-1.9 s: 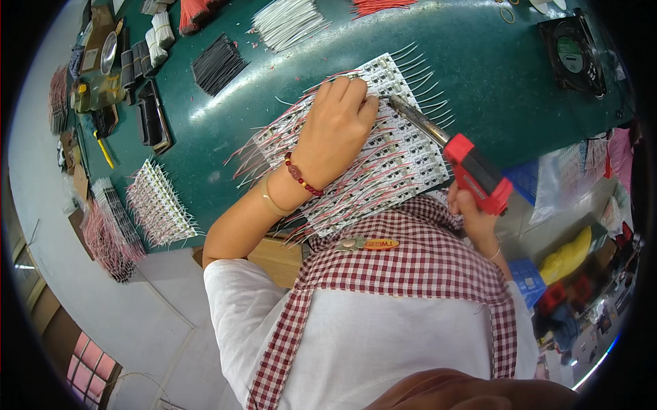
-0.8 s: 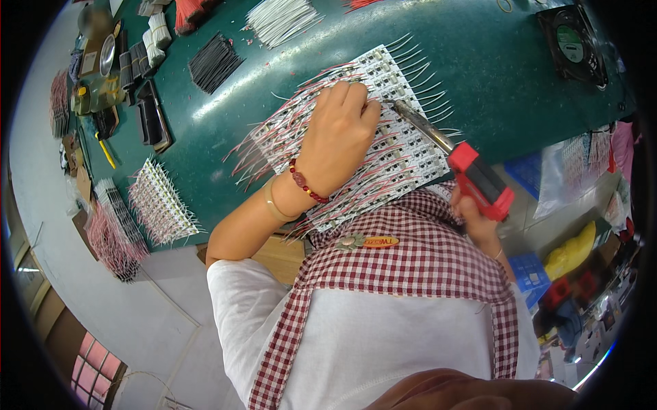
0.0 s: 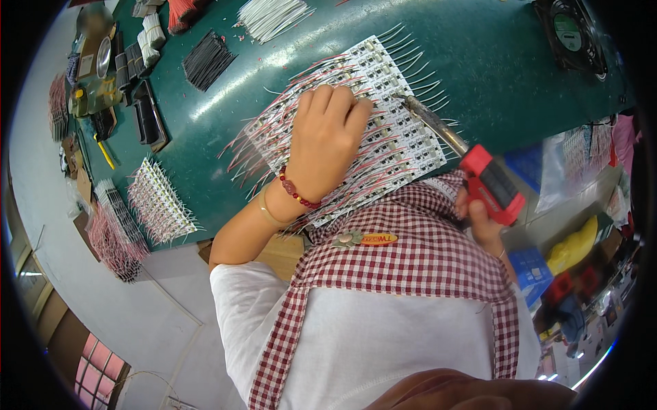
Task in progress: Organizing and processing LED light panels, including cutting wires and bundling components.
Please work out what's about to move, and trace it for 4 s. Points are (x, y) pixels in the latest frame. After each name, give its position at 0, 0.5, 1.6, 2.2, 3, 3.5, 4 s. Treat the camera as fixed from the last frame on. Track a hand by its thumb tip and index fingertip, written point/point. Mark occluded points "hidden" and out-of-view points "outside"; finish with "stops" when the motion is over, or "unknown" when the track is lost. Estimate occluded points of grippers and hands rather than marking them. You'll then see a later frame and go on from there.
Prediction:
red soldering gun: (477, 165) (470, 165) (471, 166) (475, 175) (477, 178) (469, 184) (470, 181)
left hand: (349, 117)/(366, 102) (367, 128)/(373, 114) (369, 126)/(372, 116) (371, 132)/(384, 121) (370, 130)/(382, 122) (377, 142)/(390, 130) (373, 139)/(383, 127)
right hand: (468, 201)/(460, 200) (459, 200)/(455, 197) (461, 204)/(452, 191) (463, 210)/(459, 205) (463, 213)/(459, 206) stops

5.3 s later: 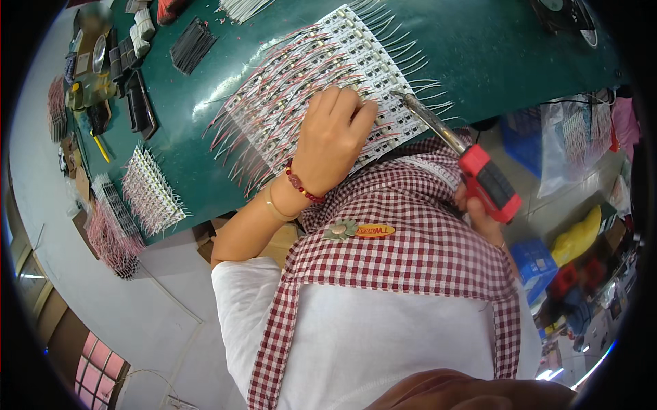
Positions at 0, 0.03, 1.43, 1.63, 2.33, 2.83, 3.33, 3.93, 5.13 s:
red soldering gun: (476, 164) (476, 165) (473, 177) (475, 177) (485, 177) (491, 157) stops
white LED panel with wires: (328, 100) (329, 100) (322, 94) (302, 90) stops
left hand: (361, 119)/(374, 105) (361, 119)/(375, 105) (368, 127)/(383, 116) (369, 130)/(384, 118) (329, 91)/(338, 78) (203, 49)/(198, 48) (202, 47)/(199, 49) (203, 47)/(199, 48) (274, 62)/(277, 54)
right hand: (465, 201)/(461, 190) (465, 201)/(461, 190) (463, 211)/(461, 201) (464, 211)/(462, 202) (475, 214)/(467, 200) (481, 197)/(473, 167) (481, 196)/(475, 164) (481, 197)/(473, 167) (484, 195)/(470, 168)

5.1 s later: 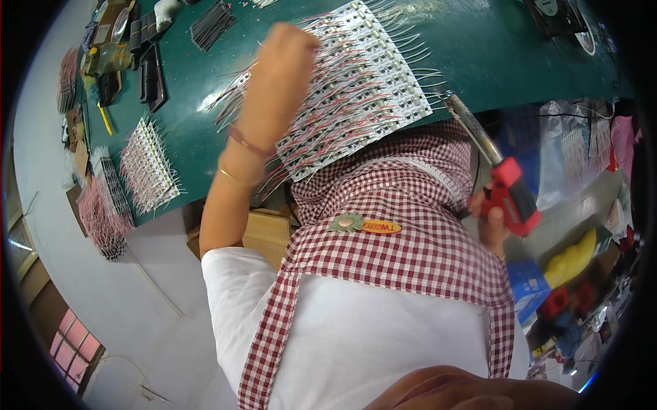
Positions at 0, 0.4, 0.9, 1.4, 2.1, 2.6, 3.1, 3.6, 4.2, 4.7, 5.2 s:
red soldering gun: (506, 174) (485, 178) (472, 176) (479, 178) (485, 180) (479, 187) (479, 188) (480, 195) (540, 159) (584, 131) (598, 132)
white LED panel with wires: (339, 92) (339, 92) (339, 92) (339, 92) (339, 92) (339, 92) (339, 92) (339, 92) (335, 86) (149, 130) (150, 156)
left hand: (310, 55)/(315, 47) (377, 128)/(392, 116) (379, 124)/(394, 113) (379, 122)/(391, 112) (382, 122)/(393, 114) (386, 134)/(399, 124) (386, 139)/(394, 122) (385, 141)/(397, 127) (349, 154)/(352, 139) (111, 183)/(100, 182) (166, 188)/(162, 181)
right hand: (497, 212)/(485, 186) (477, 211)/(468, 203) (464, 206)/(462, 199) (469, 211)/(464, 202) (474, 214)/(466, 205) (468, 218)/(466, 212) (469, 219)/(467, 210) (471, 224)/(465, 212) (530, 192)/(520, 159) (570, 158)/(562, 126) (584, 156)/(576, 123)

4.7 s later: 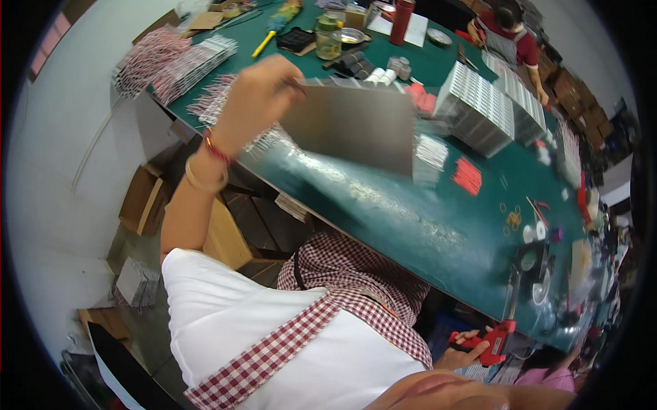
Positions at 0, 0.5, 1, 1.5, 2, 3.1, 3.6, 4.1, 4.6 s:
red soldering gun: (503, 331) (512, 331) (524, 360) (536, 311) (541, 306) hidden hidden hidden hidden
white LED panel with wires: (349, 128) (247, 101) (239, 102) (224, 101) (237, 106) (235, 131) (216, 118) (217, 89) (232, 98)
stack of wired LED panels: (228, 111) (228, 111) (228, 111) (228, 111) (228, 111) (246, 129) (218, 121) (217, 95) (232, 101)
left hand: (295, 93)/(299, 82) (221, 129)/(227, 123) (196, 130)/(195, 129) (204, 120)/(199, 119) (227, 129)/(228, 128) (222, 146)/(226, 149) (201, 139)/(202, 132) (194, 123)/(182, 123) (191, 102)/(206, 109)
right hand: (487, 342)/(489, 328) (497, 340)/(500, 327) (520, 366)/(519, 357) (541, 316)/(535, 311) (550, 304)/(547, 310) (257, 94)/(271, 102) (245, 90)/(254, 93) (249, 91)/(257, 73) (253, 79)/(262, 91)

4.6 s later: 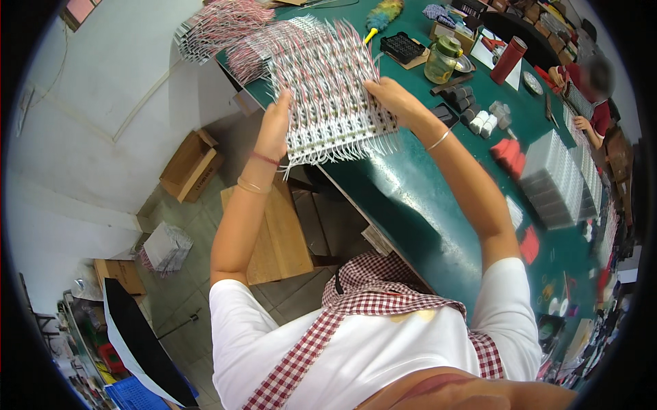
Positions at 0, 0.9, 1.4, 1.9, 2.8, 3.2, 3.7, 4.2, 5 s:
white LED panel with wires: (331, 97) (346, 128) (346, 128) (354, 115) (303, 73) (291, 61) (310, 58) stops
stack of wired LED panels: (333, 102) (348, 132) (347, 132) (354, 120) (303, 76) (291, 63) (309, 59) stops
small dark blade: hidden hidden hidden hidden hidden hidden hidden (578, 291) (566, 281)
left hand: (282, 91)/(295, 100) (338, 167)/(301, 139) (286, 160)/(262, 147) (291, 187)/(292, 191) (376, 201)/(378, 197) (378, 200)/(381, 199) (369, 197)/(374, 197) (358, 171)/(361, 180) (502, 225)/(503, 224)
right hand: (360, 83)/(363, 97) (372, 131)/(373, 135) (375, 132)/(379, 135) (375, 127)/(378, 130) (311, 89)/(317, 91) (300, 78)/(300, 86) (296, 98)/(304, 93) (454, 218)/(458, 217) (556, 296)/(556, 297)

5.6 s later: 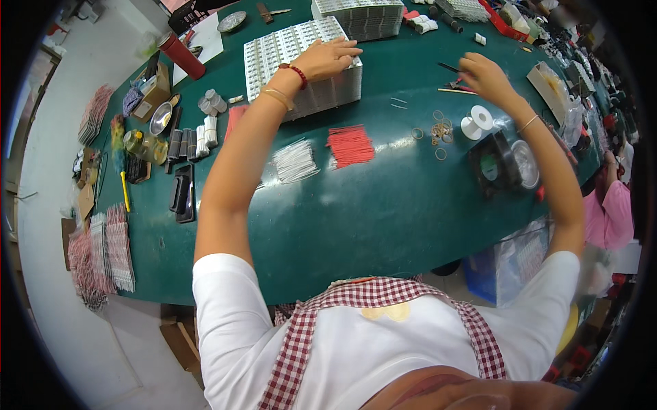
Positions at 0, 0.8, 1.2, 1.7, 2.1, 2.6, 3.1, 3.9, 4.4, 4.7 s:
small dark blade: (450, 68) hidden hidden hidden hidden (490, 79) hidden hidden hidden hidden
strip of clear tape: hidden hidden hidden hidden hidden hidden (374, 81) (365, 89) (330, 117) hidden
right hand: (462, 79)/(462, 73) (362, 100)/(361, 97) (370, 98)/(368, 95) (373, 98)/(375, 97) (445, 80)/(443, 76) (389, 118)/(382, 110) (376, 89)/(377, 93) (362, 97)/(363, 103) (336, 118)/(338, 125) (337, 112)/(339, 116)

